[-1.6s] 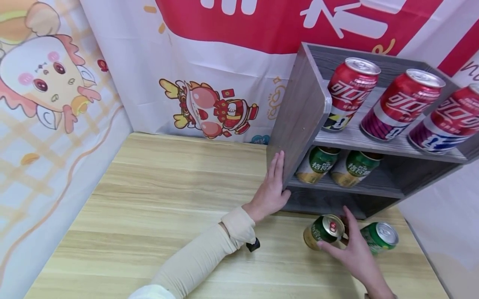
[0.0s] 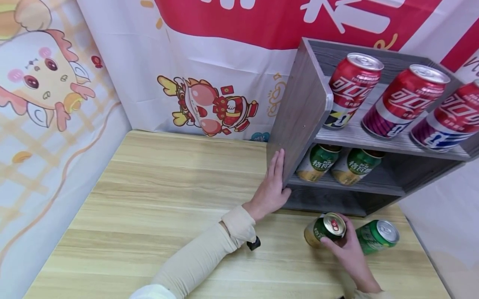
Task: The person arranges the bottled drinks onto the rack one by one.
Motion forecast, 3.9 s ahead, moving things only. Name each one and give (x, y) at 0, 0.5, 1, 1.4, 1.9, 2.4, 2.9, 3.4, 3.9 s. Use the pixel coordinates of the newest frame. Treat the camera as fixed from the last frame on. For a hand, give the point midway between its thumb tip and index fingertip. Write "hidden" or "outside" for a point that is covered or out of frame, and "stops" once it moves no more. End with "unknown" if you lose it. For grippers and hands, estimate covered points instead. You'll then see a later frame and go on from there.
green and gold can: (325, 229) (325, 230) (325, 229) (325, 229) (325, 230) (328, 230) (337, 226) (363, 220) (403, 198)
right hand: (324, 225) (323, 223) (324, 223) (324, 225) (323, 224) (328, 223) (339, 219) (363, 212) (404, 189)

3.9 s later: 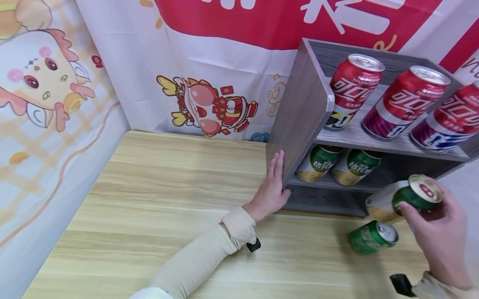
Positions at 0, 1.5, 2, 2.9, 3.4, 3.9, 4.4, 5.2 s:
green and gold can: (403, 199) (401, 180) (397, 176) stops
right hand: (404, 189) (404, 167) (402, 162) (394, 170) (395, 169) (395, 166) stops

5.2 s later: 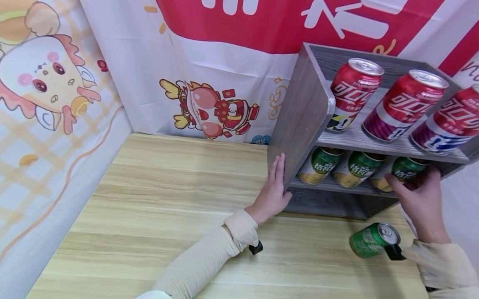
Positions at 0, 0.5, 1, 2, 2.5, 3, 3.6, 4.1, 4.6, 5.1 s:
green Sprite can: (374, 240) (374, 240) (374, 240) (374, 240) (375, 240) (375, 239) (375, 239) (375, 240) (374, 236) (368, 223)
right hand: (396, 165) (408, 171) (417, 185) (400, 223) (384, 229) (378, 231) (375, 232) (374, 232) (372, 227) (366, 214)

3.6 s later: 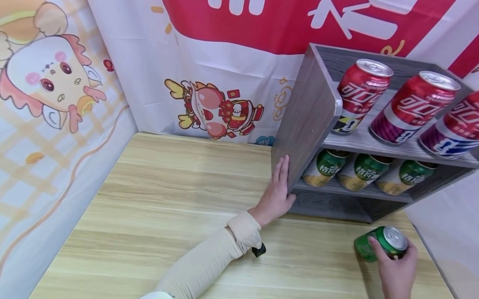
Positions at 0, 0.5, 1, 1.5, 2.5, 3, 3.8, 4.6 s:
green Sprite can: (381, 243) (381, 244) (379, 240) (374, 227) (348, 213) (334, 207) (315, 201) (308, 199)
right hand: (381, 236) (380, 235) (378, 230) (371, 217) (345, 207) (331, 200) (313, 190) (306, 187)

